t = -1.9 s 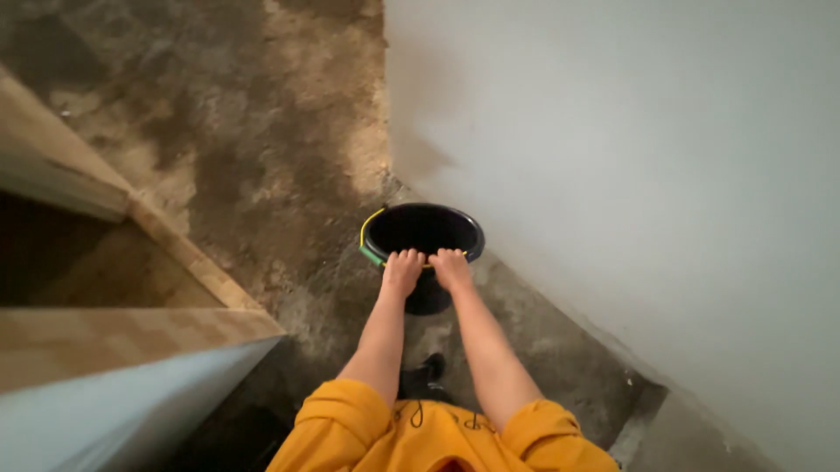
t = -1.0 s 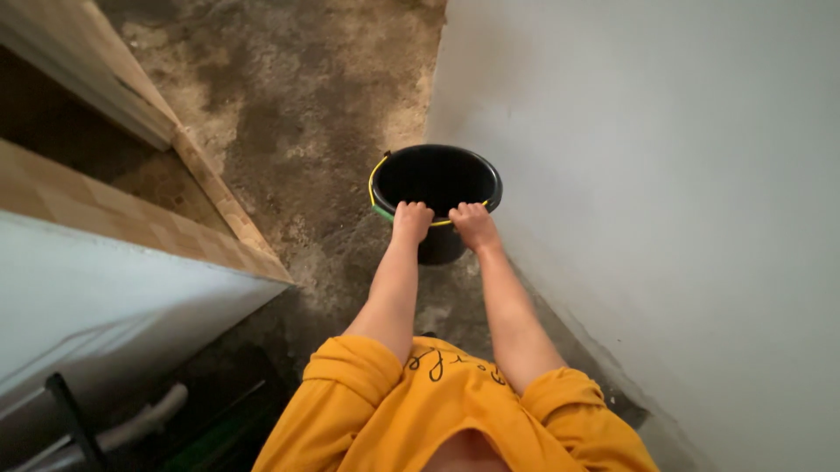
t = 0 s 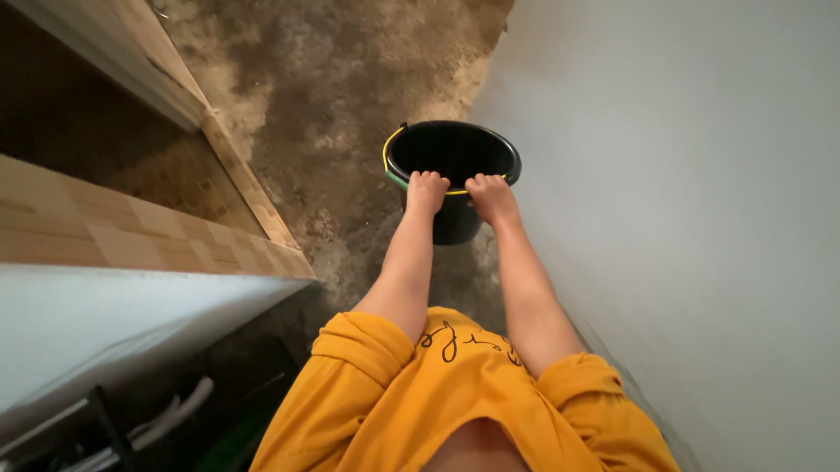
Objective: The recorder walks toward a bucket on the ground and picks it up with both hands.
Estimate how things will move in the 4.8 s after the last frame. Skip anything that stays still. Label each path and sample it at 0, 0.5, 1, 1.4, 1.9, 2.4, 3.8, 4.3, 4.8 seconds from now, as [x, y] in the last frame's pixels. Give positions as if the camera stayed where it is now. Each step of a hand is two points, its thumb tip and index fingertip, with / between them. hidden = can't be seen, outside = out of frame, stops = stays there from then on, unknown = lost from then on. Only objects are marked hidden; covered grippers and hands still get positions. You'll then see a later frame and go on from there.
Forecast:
black bucket with yellow handle: [453, 173] [417, 165] [392, 163] [378, 163] [371, 141] [374, 110] [369, 81] [348, 60] [329, 58]
left hand: [439, 185]/[441, 188] [406, 174]/[409, 181] [383, 171]/[386, 177] [367, 175]/[372, 177] [365, 157]/[371, 156] [370, 126]/[375, 126] [366, 100]/[370, 100] [345, 81]/[349, 80] [326, 79]/[331, 79]
right hand: [468, 200]/[472, 190] [435, 189]/[436, 177] [413, 181]/[414, 169] [400, 181]/[397, 166] [397, 157]/[393, 141] [401, 121]/[397, 106] [395, 93]/[390, 79] [374, 75]/[370, 59] [355, 71]/[350, 55]

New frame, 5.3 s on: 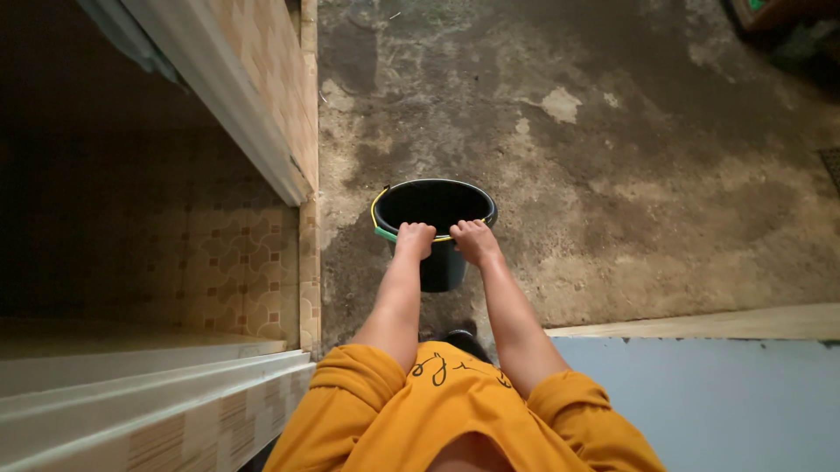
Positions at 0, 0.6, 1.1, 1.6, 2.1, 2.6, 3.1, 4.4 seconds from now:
black bucket with yellow handle: [436, 227] [437, 214] [450, 192] [457, 188] [460, 187] [455, 169] [446, 155] [427, 137]
left hand: [424, 241]/[428, 241] [428, 228]/[432, 229] [440, 206]/[445, 206] [447, 201]/[452, 200] [449, 201]/[453, 201] [445, 183]/[449, 183] [434, 169]/[438, 168] [417, 152]/[421, 150]
right hand: [455, 249]/[456, 235] [459, 232]/[458, 220] [470, 208]/[471, 195] [477, 204]/[477, 191] [480, 202]/[479, 190] [475, 187]/[474, 173] [464, 171]/[464, 159] [445, 152]/[445, 139]

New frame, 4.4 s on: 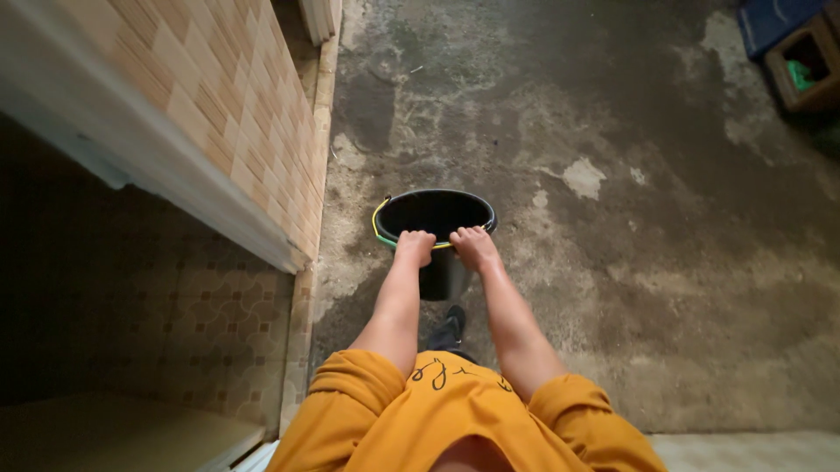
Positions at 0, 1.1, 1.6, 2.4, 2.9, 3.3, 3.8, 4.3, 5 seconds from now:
black bucket with yellow handle: [437, 236] [448, 208] [467, 203] [469, 186] [463, 158] [462, 159] [457, 164] [449, 153] [455, 124]
left hand: [424, 249]/[429, 247] [439, 224]/[442, 221] [457, 215]/[460, 216] [458, 198]/[462, 198] [451, 170]/[455, 170] [449, 165]/[452, 169] [444, 170]/[448, 172] [438, 160]/[441, 163] [444, 132]/[447, 133]
right hand: [455, 255]/[455, 242] [468, 222]/[469, 210] [487, 217]/[486, 207] [489, 203]/[488, 190] [482, 174]/[481, 160] [476, 173]/[477, 163] [473, 173]/[473, 167] [466, 167]/[466, 154] [472, 136]/[471, 123]

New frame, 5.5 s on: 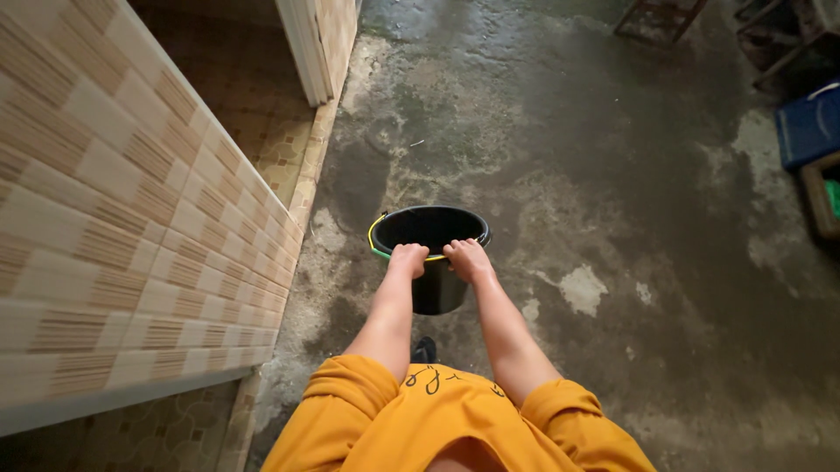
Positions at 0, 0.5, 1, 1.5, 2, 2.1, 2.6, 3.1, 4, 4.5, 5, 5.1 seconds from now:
black bucket with yellow handle: [432, 252] [437, 258] [439, 243] [438, 217] [434, 198] [433, 198] [424, 190] [419, 184] [430, 159] [433, 159] [436, 153] [437, 151]
left hand: [419, 263]/[423, 261] [425, 269]/[428, 267] [425, 252]/[429, 251] [426, 221]/[429, 223] [421, 204]/[425, 205] [420, 203]/[424, 205] [414, 198]/[418, 199] [406, 193]/[411, 195] [419, 170]/[422, 171] [421, 168]/[424, 168] [425, 163]/[428, 163] [426, 162]/[429, 162]
right hand: [449, 269]/[449, 256] [456, 273]/[455, 262] [455, 262]/[456, 248] [453, 234]/[455, 221] [448, 215]/[450, 202] [447, 215]/[450, 201] [440, 208]/[442, 194] [435, 203]/[436, 189] [447, 174]/[447, 162] [451, 171]/[449, 158] [454, 164]/[453, 151] [455, 164]/[454, 151]

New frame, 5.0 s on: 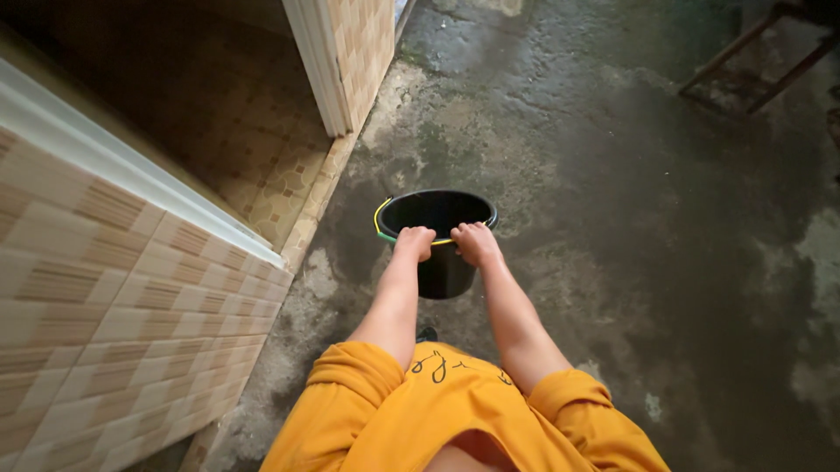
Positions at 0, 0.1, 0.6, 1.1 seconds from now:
black bucket with yellow handle: [438, 236] [440, 235] [446, 231] [442, 214]
left hand: [425, 245]/[429, 245] [426, 245]/[430, 243] [431, 238]/[436, 237] [429, 216]/[433, 216]
right hand: [456, 253]/[457, 239] [457, 253]/[459, 239] [462, 249]/[463, 235] [458, 231]/[460, 217]

